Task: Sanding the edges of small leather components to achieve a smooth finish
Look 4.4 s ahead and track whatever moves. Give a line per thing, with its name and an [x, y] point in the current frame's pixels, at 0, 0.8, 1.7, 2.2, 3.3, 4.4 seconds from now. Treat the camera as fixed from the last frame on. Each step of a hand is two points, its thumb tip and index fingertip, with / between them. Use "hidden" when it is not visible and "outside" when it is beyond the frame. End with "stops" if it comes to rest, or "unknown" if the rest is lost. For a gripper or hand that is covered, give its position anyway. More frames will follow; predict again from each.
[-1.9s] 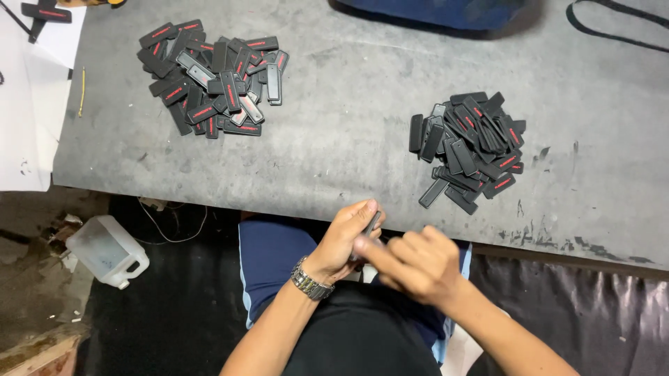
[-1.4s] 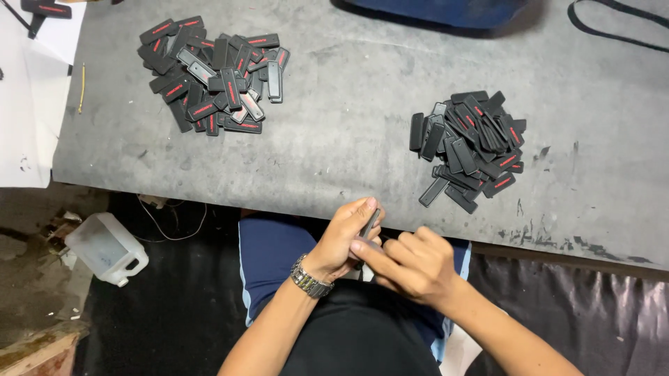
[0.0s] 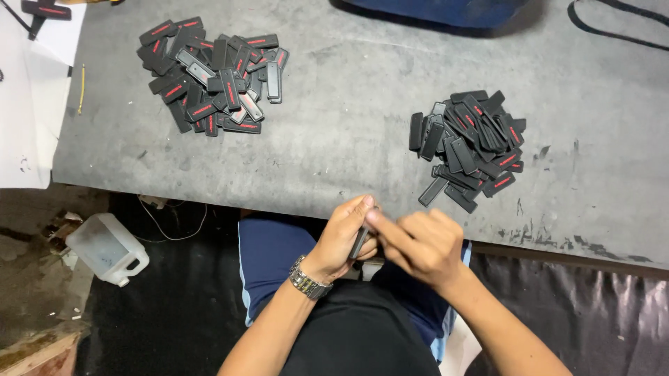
small black leather tab: [360, 240] [365, 230] [366, 231] [369, 236] [372, 228] [366, 224]
brown sandpaper strip: [380, 227] [422, 181] [410, 181] [430, 192] [394, 226] [390, 226]
left hand: [370, 195]/[372, 218] [371, 191]/[373, 219] [368, 192]/[372, 219] [364, 201]/[374, 214] [388, 223]/[389, 236] [378, 220]/[380, 225]
right hand: [381, 241]/[371, 219] [407, 189]/[414, 154] [382, 198]/[413, 149] [431, 205]/[432, 171] [402, 233]/[389, 208] [399, 241]/[388, 213]

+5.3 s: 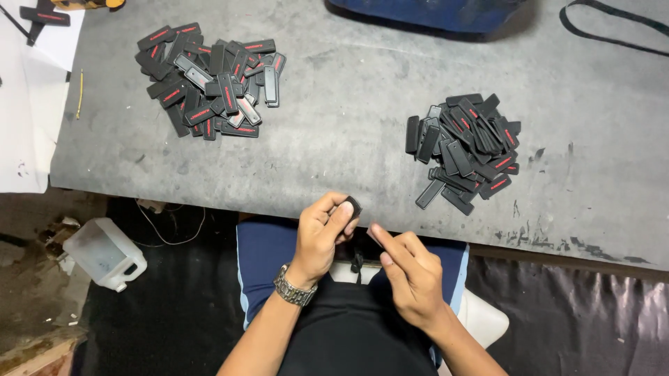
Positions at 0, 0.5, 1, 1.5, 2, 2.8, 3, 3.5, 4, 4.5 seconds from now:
small black leather tab: [352, 209] [369, 233] [368, 236] [365, 244] [367, 211] [361, 218] [359, 214] [350, 207] [346, 208] [365, 223]
brown sandpaper strip: [378, 240] [381, 233] [416, 201] [405, 225] [406, 240] [389, 227] [384, 228] [377, 231] [371, 233] [376, 222]
left hand: [349, 205]/[355, 214] [372, 231]/[380, 231] [368, 228]/[374, 243] [385, 247]/[384, 248] [374, 222]/[372, 226] [375, 227]/[373, 236] [373, 225]/[373, 229] [360, 219]/[363, 223] [357, 219]/[356, 226] [379, 235]/[379, 235]
right hand: [387, 254]/[379, 227] [390, 245]/[381, 217] [418, 215]/[411, 180] [393, 236]/[402, 187] [389, 240]/[406, 213] [392, 241]/[388, 214] [389, 242]/[385, 216] [382, 245]/[375, 218] [379, 245]/[372, 219] [383, 231]/[373, 203]

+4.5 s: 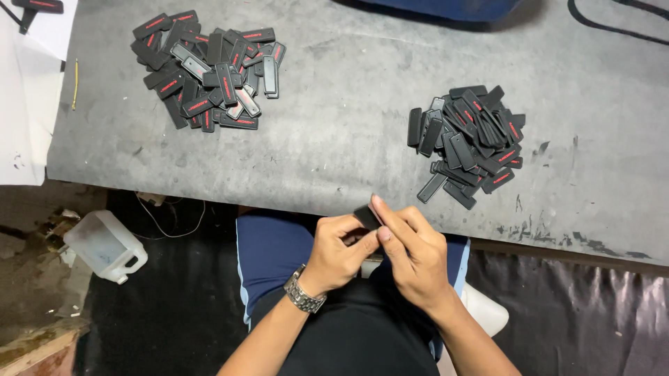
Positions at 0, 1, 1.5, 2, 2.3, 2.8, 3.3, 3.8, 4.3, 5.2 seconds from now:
small black leather tab: [367, 218] [365, 214] [373, 221] [359, 199] [357, 199] [354, 207] [358, 212] [370, 237] [367, 236] [356, 234]
brown sandpaper strip: [378, 217] [380, 221] [379, 215] [378, 216] [376, 214] [375, 229] [401, 224] [406, 193] [397, 198] [372, 223]
left hand: [381, 230]/[381, 230] [382, 232]/[385, 230] [391, 235]/[392, 238] [374, 213]/[373, 221] [375, 215]/[373, 218] [349, 197]/[353, 229] [358, 194]/[364, 220] [377, 208]/[375, 242] [372, 209]/[387, 220] [364, 198]/[360, 227]
right hand: [385, 226]/[376, 198] [390, 233]/[381, 207] [388, 224]/[373, 197] [389, 230]/[379, 200] [387, 229]/[379, 200] [386, 242]/[374, 215] [396, 238]/[401, 200] [386, 201]/[398, 164] [375, 205]/[384, 171] [376, 234]/[368, 211]

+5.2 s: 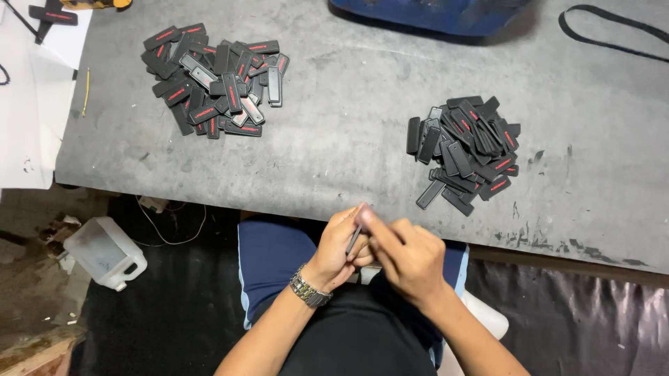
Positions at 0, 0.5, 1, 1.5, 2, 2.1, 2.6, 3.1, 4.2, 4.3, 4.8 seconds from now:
brown sandpaper strip: [370, 226] [375, 222] [370, 232] [368, 249] [358, 261] [376, 223] [384, 218] [397, 191] [399, 193] [399, 196] [352, 258]
left hand: [362, 202]/[358, 230] [370, 212]/[366, 236] [367, 212]/[361, 236] [368, 210]/[361, 235] [368, 209]/[364, 237] [369, 209]/[369, 235] [368, 210]/[369, 237] [367, 210]/[367, 231] [360, 206]/[363, 228] [357, 203]/[362, 225] [356, 202]/[362, 232]
right hand: [374, 236]/[366, 215] [381, 230]/[375, 206] [375, 242]/[368, 217] [377, 260]/[363, 235] [368, 276]/[352, 251] [386, 238]/[378, 213] [395, 229]/[384, 202] [366, 219]/[384, 162] [400, 198]/[390, 169] [399, 202]/[388, 174] [367, 265]/[348, 246]

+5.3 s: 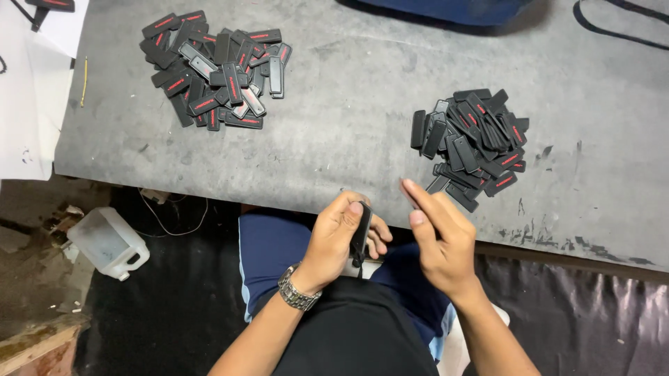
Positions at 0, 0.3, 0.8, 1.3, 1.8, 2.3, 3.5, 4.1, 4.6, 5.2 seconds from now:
small black leather tab: [361, 230] [367, 223] [359, 225] [359, 225] [356, 226] [357, 228] [362, 248] [367, 240] stops
brown sandpaper strip: [413, 201] [385, 223] [382, 228] [380, 233] [378, 235] [376, 232] [395, 208] [407, 218] [416, 220] [397, 243]
left hand: [358, 205]/[368, 217] [369, 215]/[373, 212] [368, 218]/[368, 221] [366, 220]/[366, 223] [363, 219]/[366, 222] [367, 223]/[372, 221] [386, 242]/[389, 248] [361, 226]/[371, 236] [389, 243]/[380, 241] [390, 247]/[386, 242]
right hand: [415, 213]/[407, 185] [394, 240]/[389, 213] [394, 242]/[384, 218] [395, 247]/[382, 222] [394, 247]/[380, 223] [391, 247]/[379, 222] [382, 236]/[390, 181] [372, 244]/[403, 183] [425, 238]/[416, 195] [407, 261]/[399, 236]

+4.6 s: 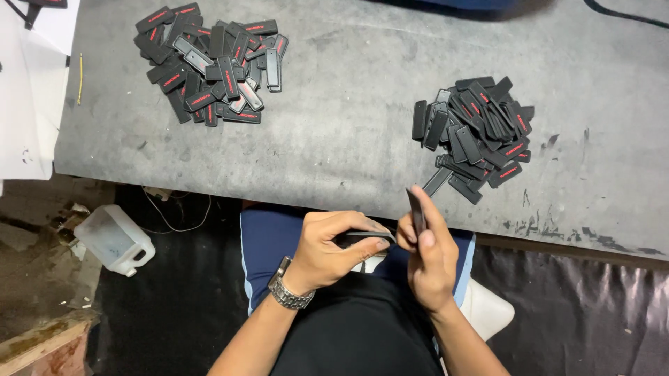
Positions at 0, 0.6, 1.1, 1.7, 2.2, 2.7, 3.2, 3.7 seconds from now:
small black leather tab: [365, 236] [365, 237] [348, 233] [360, 238] [367, 221] [390, 199] [374, 213] [386, 193]
brown sandpaper strip: [417, 213] [398, 237] [378, 226] [383, 204] [403, 194] [430, 181] [412, 193] [427, 182]
left hand: [389, 237]/[379, 236] [390, 242]/[386, 237] [374, 234]/[368, 232] [390, 241]/[380, 240] [364, 207]/[369, 200] [387, 227]/[372, 189] [388, 215]/[383, 199] [367, 206]/[360, 194]
right hand: [426, 232]/[416, 188] [408, 256]/[399, 230] [385, 252]/[377, 226] [382, 231]/[373, 180] [382, 203]/[393, 165] [414, 186]/[427, 162] [398, 201]/[408, 175] [411, 191]/[422, 166]

